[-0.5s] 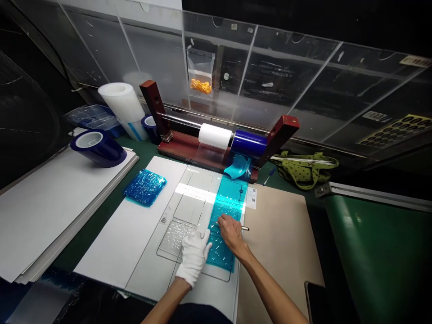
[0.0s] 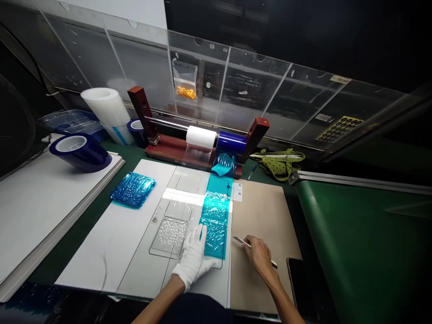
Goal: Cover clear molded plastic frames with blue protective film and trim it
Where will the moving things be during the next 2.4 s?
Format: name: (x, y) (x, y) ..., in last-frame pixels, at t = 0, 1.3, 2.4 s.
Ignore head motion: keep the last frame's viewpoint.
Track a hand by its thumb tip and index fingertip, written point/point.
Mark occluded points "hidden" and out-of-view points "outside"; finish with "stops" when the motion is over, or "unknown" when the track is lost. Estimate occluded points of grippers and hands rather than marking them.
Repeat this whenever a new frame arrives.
slim metal craft knife: (255, 252) (210, 280) (191, 265)
clear plastic frame with blue film: (215, 210) (138, 270) (95, 261)
left hand: (215, 262)/(205, 226) (125, 259)/(131, 254) (169, 252)/(177, 232)
right hand: (247, 244)/(246, 245) (195, 269)/(199, 261) (186, 265)/(186, 265)

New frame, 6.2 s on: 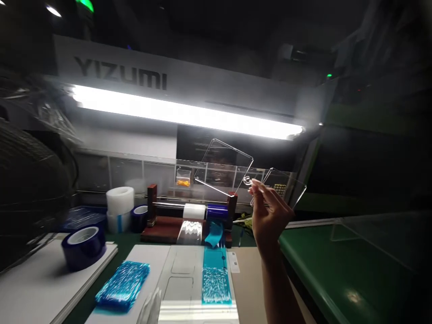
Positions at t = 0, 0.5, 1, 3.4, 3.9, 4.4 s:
clear molded plastic frame: (223, 167) (179, 168) (185, 164) outside outside outside
clear molded plastic frame with sprue: (282, 191) (249, 180) (255, 177) outside outside outside
right hand: (255, 187)/(252, 180) (220, 185)/(217, 176) (227, 184)/(222, 174) outside outside/(252, 323) outside

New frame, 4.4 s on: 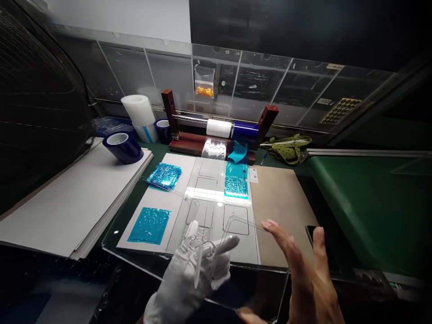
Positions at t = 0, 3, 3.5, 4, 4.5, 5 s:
clear molded plastic frame: (149, 229) (200, 270) (198, 249) (214, 249) (260, 240) (266, 246)
clear molded plastic frame with sprue: (251, 270) (279, 274) (273, 267) (293, 269) (343, 285) hidden
right hand: (247, 287)/(293, 242) (276, 297)/(291, 229) (275, 297)/(281, 220) (296, 304)/(300, 228) outside/(373, 260) outside

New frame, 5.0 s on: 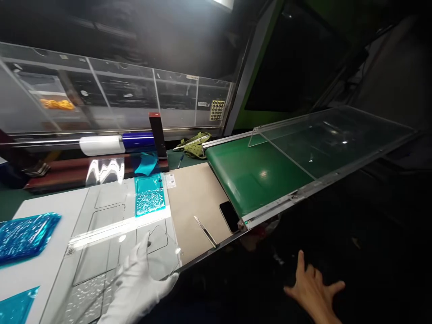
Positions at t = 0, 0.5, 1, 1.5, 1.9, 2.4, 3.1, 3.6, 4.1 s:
slim metal craft knife: (205, 232) (205, 232) (201, 227) (184, 245) (171, 246) (173, 250) (200, 220) (208, 226) (208, 226)
clear molded plastic frame: (150, 259) (149, 259) (143, 261) (145, 268) (146, 263) (150, 262) (138, 241) (138, 256) (120, 257)
left hand: (168, 266)/(146, 233) (168, 266)/(142, 236) (154, 281)/(132, 235) (133, 308)/(135, 225) (136, 300)/(141, 215) (140, 292)/(153, 214) (144, 251)/(129, 207) (77, 257)/(145, 243) unknown
right hand: (291, 284)/(299, 252) (290, 234)/(296, 229) (202, 225)/(201, 224) (175, 238)/(172, 251) (137, 301)/(165, 255) (143, 291)/(165, 262) (191, 219)/(196, 221) (130, 279)/(133, 221) (109, 271)/(103, 230)

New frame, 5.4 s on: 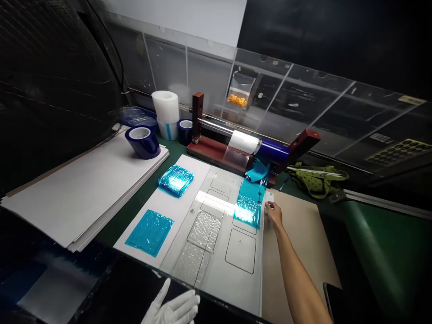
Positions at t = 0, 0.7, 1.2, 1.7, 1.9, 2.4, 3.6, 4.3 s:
slim metal craft knife: (306, 298) (306, 298) (306, 298) (306, 298) (299, 283) (283, 270) (234, 260) (217, 296)
blue protective film strip: (250, 203) (251, 206) (247, 242) (246, 242) (244, 240) stops
right hand: (266, 201)/(268, 201) (260, 202)/(262, 200) (254, 270)/(258, 253) (261, 293)/(265, 282) (291, 288)/(294, 282) (285, 278)/(280, 268) (224, 252)/(221, 260) (213, 300)/(212, 302)

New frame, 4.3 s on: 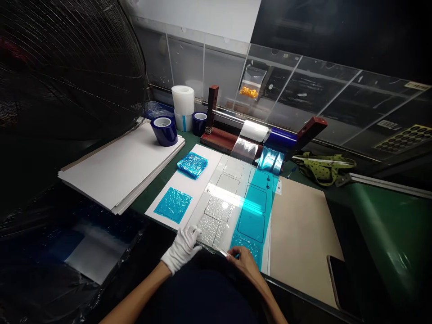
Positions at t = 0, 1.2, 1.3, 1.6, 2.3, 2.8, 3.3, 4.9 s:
slim metal craft knife: (231, 257) (301, 296) (304, 300) (307, 296) (254, 232) (307, 264) (268, 236) hidden
clear molded plastic frame: (219, 209) (255, 224) stops
clear protective film strip: (215, 221) (226, 199) stops
left hand: (199, 244)/(200, 235) (263, 207)/(256, 206) (263, 207)/(257, 205) (258, 205)/(253, 199) (235, 259)/(226, 272) (234, 258)/(230, 270) (239, 266)/(230, 279) unknown
right hand: (229, 256)/(227, 259) (298, 289)/(291, 290) (302, 293)/(294, 293) (305, 293)/(299, 295) (246, 228)/(244, 233) (293, 255)/(290, 261) (258, 229)/(254, 228) (287, 235)/(285, 218)

